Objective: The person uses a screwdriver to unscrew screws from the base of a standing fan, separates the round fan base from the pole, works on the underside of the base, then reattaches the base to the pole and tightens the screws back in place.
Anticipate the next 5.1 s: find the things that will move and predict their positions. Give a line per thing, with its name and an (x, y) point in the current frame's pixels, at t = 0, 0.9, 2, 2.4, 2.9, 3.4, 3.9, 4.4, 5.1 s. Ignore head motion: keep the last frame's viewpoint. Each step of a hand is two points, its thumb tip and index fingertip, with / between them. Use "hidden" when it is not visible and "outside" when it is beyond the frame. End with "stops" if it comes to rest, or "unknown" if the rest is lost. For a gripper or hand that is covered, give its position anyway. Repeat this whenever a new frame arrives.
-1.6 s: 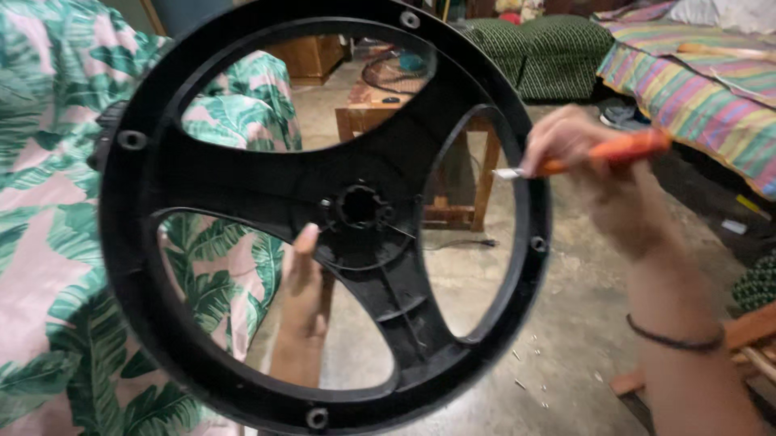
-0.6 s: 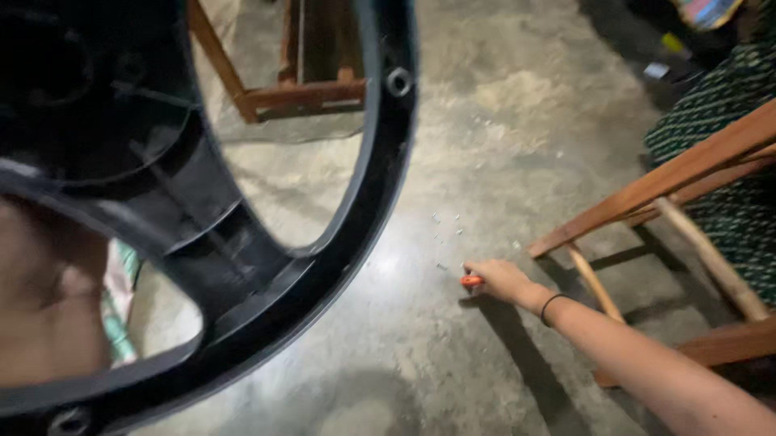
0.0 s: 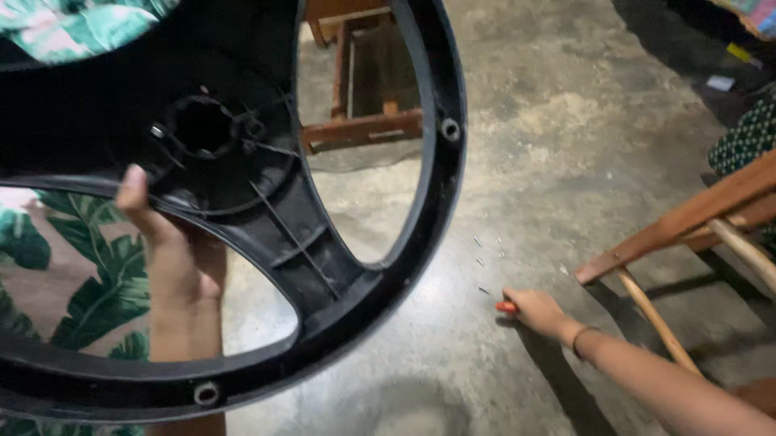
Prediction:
black fan stand (round base with pole): (200, 127) (221, 114) (248, 55) (235, 69) (234, 88) (247, 89) (249, 89) (251, 85) (261, 88)
orange-handled screwdriver: (507, 308) (515, 262) outside (356, 77) (364, 93) (362, 90) (356, 91) (336, 84) (369, 72)
small metal nut: hidden hidden (247, 29) (203, 118) (236, 149) (235, 149) (219, 150) (208, 127) (249, 138)
left hand: (126, 176)/(188, 149) (160, 158)/(212, 144) (194, 88)/(218, 71) (179, 95)/(207, 78) (175, 111)/(199, 93) (186, 114)/(211, 95) (190, 112)/(220, 102) (198, 109)/(217, 92) (203, 113)/(226, 96)
right hand: (501, 314)/(506, 299) (505, 274)/(506, 260) (332, 48)/(325, 6) (287, 125)/(265, 96) (302, 136)/(284, 117) (296, 137)/(289, 121) (283, 137)/(283, 119) (271, 116)/(264, 102) (301, 127)/(291, 108)

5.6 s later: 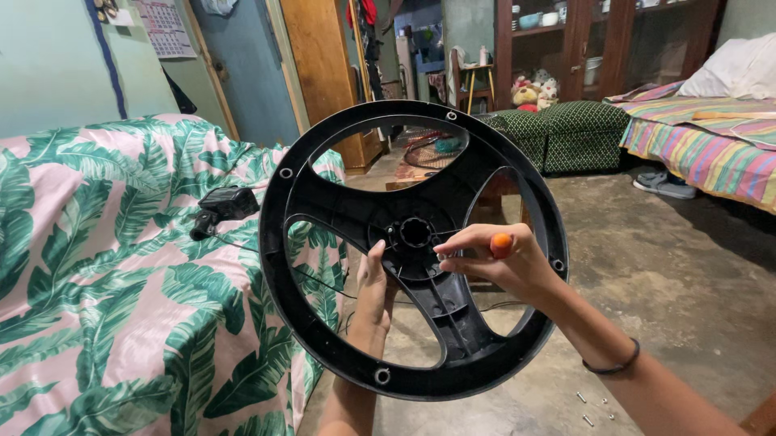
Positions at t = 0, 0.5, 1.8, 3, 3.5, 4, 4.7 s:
black fan stand (round base with pole): (415, 237) (433, 249) (482, 283) stops
orange-handled screwdriver: (501, 245) (477, 245) (457, 254) (447, 268) stops
left hand: (377, 245)/(387, 241) (398, 251)/(405, 240) (449, 274)/(452, 267) (443, 273)/(447, 264) (444, 272)/(449, 268) (451, 276)/(454, 270) (446, 274)/(447, 263)
right hand: (449, 269)/(442, 252) (447, 252)/(442, 238) (469, 262)/(465, 255) (466, 260)/(454, 245) (467, 264)/(459, 253) (457, 277)/(461, 249) (466, 270)/(460, 248)

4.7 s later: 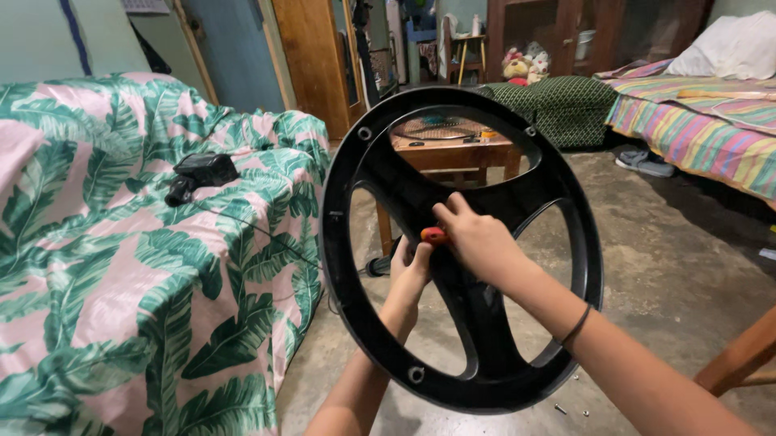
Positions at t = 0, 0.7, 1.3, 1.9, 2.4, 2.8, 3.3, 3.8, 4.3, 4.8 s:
black fan stand (round base with pole): (462, 245) (461, 248) (439, 276) (452, 285) (484, 331) (511, 326) (519, 349) (470, 416) outside outside
orange-handled screwdriver: (434, 236) (509, 170) (516, 199) (466, 224) (483, 261) (559, 286) hidden hidden hidden (623, 411)
black plastic collar ring: hidden hidden hidden hidden hidden hidden (400, 243) (417, 322) (432, 399) (460, 388)
left hand: (429, 240)/(430, 230) (433, 249)/(432, 238) (397, 284)/(401, 267) (410, 288)/(414, 273) (449, 333)/(453, 298) (491, 365)/(481, 308) (463, 369)/(472, 311) (425, 410)/(444, 370) outside/(444, 412) outside/(477, 396)
right hand: (448, 236)/(443, 213) (497, 179)/(495, 178) (495, 202)/(500, 201) (441, 254)/(451, 205) (467, 308)/(472, 271) (518, 314)/(517, 274) (499, 357)/(510, 298) (482, 382)/(471, 372) (486, 424)/(465, 395) outside/(601, 418)

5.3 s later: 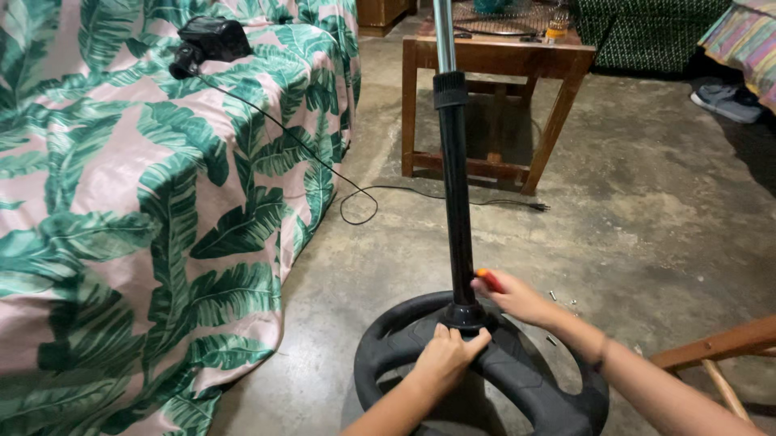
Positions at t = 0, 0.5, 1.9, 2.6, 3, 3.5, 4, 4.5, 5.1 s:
black fan stand (round base with pole): (479, 361) (475, 368) (428, 327) stops
orange-handled screwdriver: (490, 281) (451, 289) (444, 300) (465, 285) (464, 264) (476, 251) (467, 249) (460, 278) (451, 269)
black plastic collar ring: (467, 317) (459, 327) (427, 302) (433, 297) (434, 274) (432, 259) (428, 251) (443, 223) (436, 226)
left hand: (461, 356)/(483, 332) (467, 357)/(479, 340) (438, 331)/(437, 318) (449, 336)/(436, 320) (411, 297)/(408, 297) (435, 267)/(420, 245) (411, 231)/(419, 229) (413, 209)/(429, 207) (439, 319)/(434, 333)
right hand: (479, 285)/(475, 278) (436, 296)/(442, 277) (432, 317)/(445, 291) (452, 290)/(456, 287) (454, 263)/(460, 267) (466, 248)/(468, 258) (460, 248)/(464, 257) (463, 290)/(454, 279) (452, 269)/(443, 262)

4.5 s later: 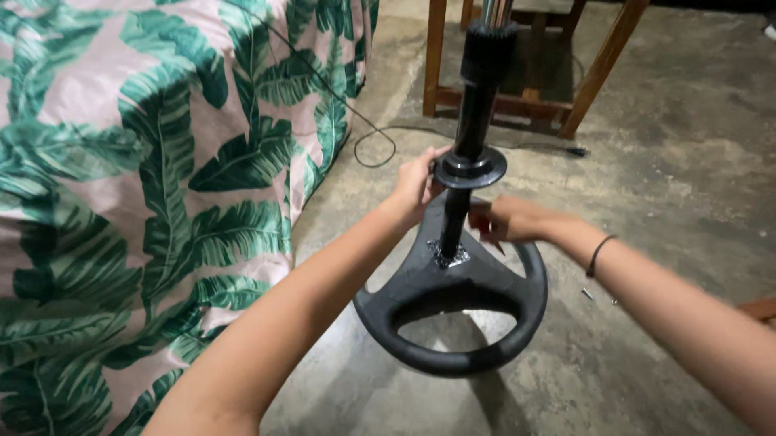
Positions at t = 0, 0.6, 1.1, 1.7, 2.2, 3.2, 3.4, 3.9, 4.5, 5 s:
black plastic collar ring: (469, 166) (462, 168) (456, 165) (465, 176) (468, 187) (474, 198) (475, 196) stops
left hand: (436, 149)/(454, 148) (457, 271)/(451, 286) (443, 262)/(463, 256) (455, 265)/(470, 273) (446, 267)/(470, 268) (455, 272)/(471, 277) stops
right hand: (487, 240)/(479, 228) (478, 216)/(467, 209) (484, 226)/(475, 212) (481, 235)/(486, 224) (478, 229)/(477, 219) (488, 233)/(475, 225) (483, 234)/(475, 222) (487, 236)/(478, 221) (482, 232)/(477, 201) (479, 230)/(482, 219)

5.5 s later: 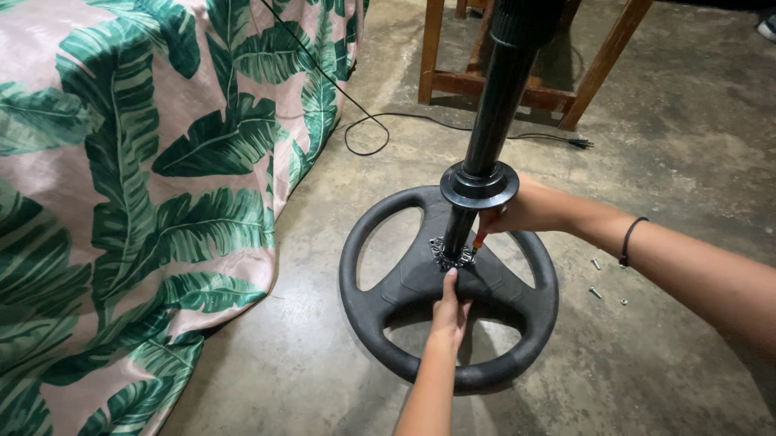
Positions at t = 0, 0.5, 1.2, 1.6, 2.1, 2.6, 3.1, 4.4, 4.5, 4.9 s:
right hand: (491, 231)/(486, 223) (481, 230)/(480, 217) (486, 231)/(477, 216) (485, 226)/(481, 213) (488, 225)/(489, 216) (471, 230)/(472, 215) (485, 229)/(477, 221) (486, 226)/(478, 219) (491, 228)/(480, 219) (482, 226)/(475, 212)

